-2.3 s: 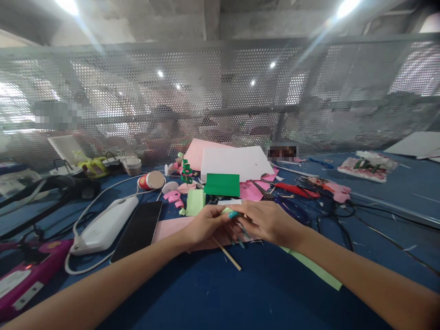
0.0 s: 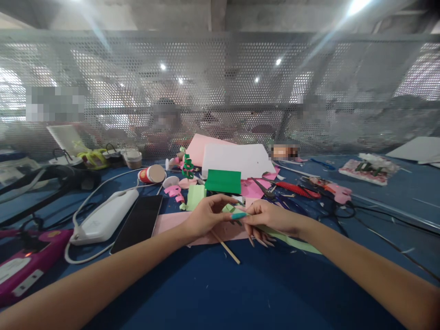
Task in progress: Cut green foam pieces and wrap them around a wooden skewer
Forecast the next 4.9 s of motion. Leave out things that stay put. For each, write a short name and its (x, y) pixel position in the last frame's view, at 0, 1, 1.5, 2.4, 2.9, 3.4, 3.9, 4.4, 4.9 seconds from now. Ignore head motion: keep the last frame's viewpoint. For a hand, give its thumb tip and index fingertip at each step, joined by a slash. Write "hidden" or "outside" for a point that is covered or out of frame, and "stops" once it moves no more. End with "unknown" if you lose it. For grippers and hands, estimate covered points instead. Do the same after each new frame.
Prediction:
light green paper strip: (283, 237) (285, 236) (284, 240) (282, 242) (263, 262) (261, 255) (262, 254) (266, 264) (263, 265)
left hand: (238, 216)/(237, 203) (235, 207)/(232, 206) (232, 211)/(228, 204) (233, 203)/(229, 203) (242, 227)/(236, 201) (239, 209)/(235, 201) (233, 204)/(225, 217) (228, 201)/(221, 216) (228, 202)/(224, 215)
right hand: (237, 223)/(249, 237) (236, 221)/(250, 238) (232, 225)/(243, 238) (231, 227)/(245, 245) (232, 214)/(243, 225) (239, 209)/(245, 221) (241, 201)/(237, 213) (230, 225)/(252, 229) (228, 222)/(248, 228)

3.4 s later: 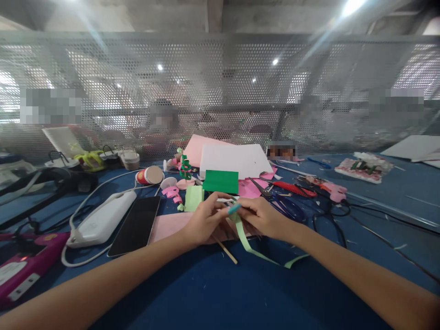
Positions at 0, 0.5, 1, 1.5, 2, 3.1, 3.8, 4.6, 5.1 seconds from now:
light green paper strip: (256, 254) (256, 253) (260, 263) (257, 263) (259, 267) (269, 269) (267, 255) (282, 245) (283, 241)
left hand: (234, 209)/(231, 201) (228, 204)/(220, 217) (224, 202)/(217, 217) (223, 203)/(219, 215) (225, 202)/(221, 215) (232, 204)/(230, 217) (227, 203)/(228, 211) (233, 209)/(234, 205) (236, 207)/(230, 212)
right hand: (234, 209)/(240, 221) (235, 202)/(232, 213) (225, 225)/(246, 228) (223, 223)/(243, 227) (236, 195)/(237, 210) (234, 200)/(238, 212) (226, 214)/(235, 221) (234, 226)/(243, 223) (239, 225)/(246, 223)

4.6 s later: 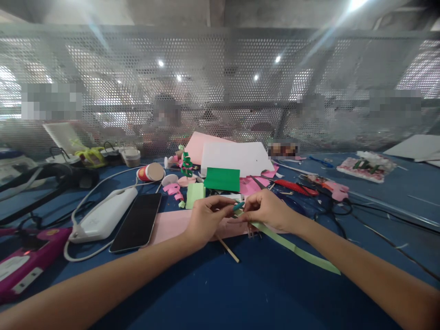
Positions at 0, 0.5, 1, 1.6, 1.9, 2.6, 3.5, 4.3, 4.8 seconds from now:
light green paper strip: (285, 243) (286, 238) (288, 238) (291, 244) (291, 247) (284, 263) (290, 235) (289, 264) (291, 259)
left hand: (236, 206)/(236, 202) (238, 205)/(232, 209) (239, 207)/(238, 209) (244, 215)/(240, 208) (242, 210)/(239, 208) (238, 206)/(233, 208) (231, 192)/(230, 204) (237, 202)/(232, 216) (236, 202)/(235, 214)
right hand: (237, 223)/(246, 220) (241, 222)/(248, 220) (242, 225)/(251, 222) (241, 223)/(248, 222) (241, 227)/(240, 223) (240, 236)/(261, 229) (238, 215)/(249, 231) (235, 208)/(241, 216) (235, 205)/(244, 216)

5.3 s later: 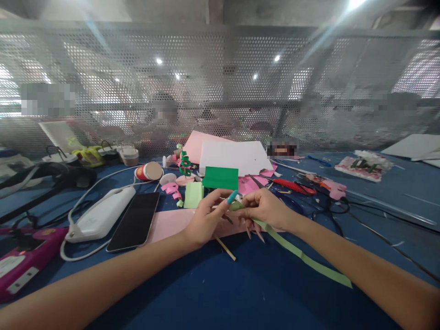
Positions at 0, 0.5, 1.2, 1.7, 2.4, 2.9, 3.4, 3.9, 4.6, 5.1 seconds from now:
light green paper strip: (289, 247) (292, 247) (288, 237) (289, 235) (290, 232) (288, 231) (289, 230) (290, 229) (253, 211) (245, 215)
left hand: (232, 199)/(236, 197) (241, 210)/(238, 202) (234, 204)/(232, 213) (239, 212)/(233, 221) (237, 211)/(228, 219) (241, 212)/(234, 203) (242, 215)/(233, 203) (244, 226)/(244, 221) (248, 228)/(242, 208) (243, 229)/(243, 201)
right hand: (233, 218)/(242, 219) (233, 221)/(241, 224) (232, 225)/(241, 225) (235, 227)/(243, 223) (239, 231)/(243, 227) (242, 228)/(249, 226) (248, 223)/(254, 220) (253, 231)/(257, 232) (241, 225)/(241, 221) (239, 213)/(234, 209)

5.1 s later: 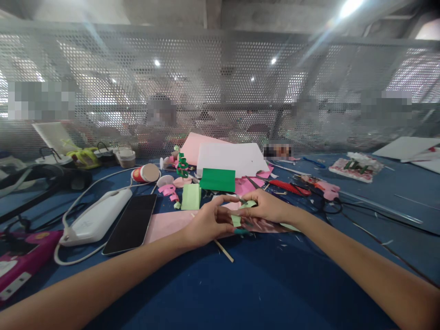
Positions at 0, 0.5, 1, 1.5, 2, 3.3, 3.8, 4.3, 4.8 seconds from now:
light green paper strip: (241, 216) (247, 208) (263, 243) (221, 249) (246, 234) (217, 231) (235, 218) (232, 225) (225, 243)
left hand: (239, 230)/(239, 203) (240, 222)/(238, 206) (239, 229)/(239, 206) (240, 231)/(238, 206) (240, 234)/(239, 205) (230, 201)/(226, 208) (228, 202)/(227, 210) (225, 205)/(225, 212) (231, 207)/(224, 213)
right hand: (235, 215)/(231, 210) (245, 196)/(246, 218) (244, 222)/(242, 218) (236, 229)/(238, 223) (236, 226)/(242, 228) (229, 201)/(230, 212) (228, 202)/(225, 213) (228, 205)/(232, 216) (228, 210)/(232, 218)

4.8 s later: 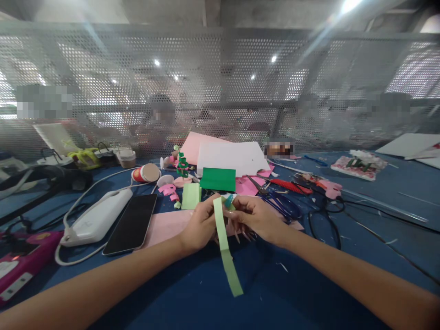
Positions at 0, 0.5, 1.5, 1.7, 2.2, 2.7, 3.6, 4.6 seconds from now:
light green paper strip: (224, 243) (226, 236) (225, 230) (224, 227) (232, 221) (241, 216) (225, 229) (224, 232)

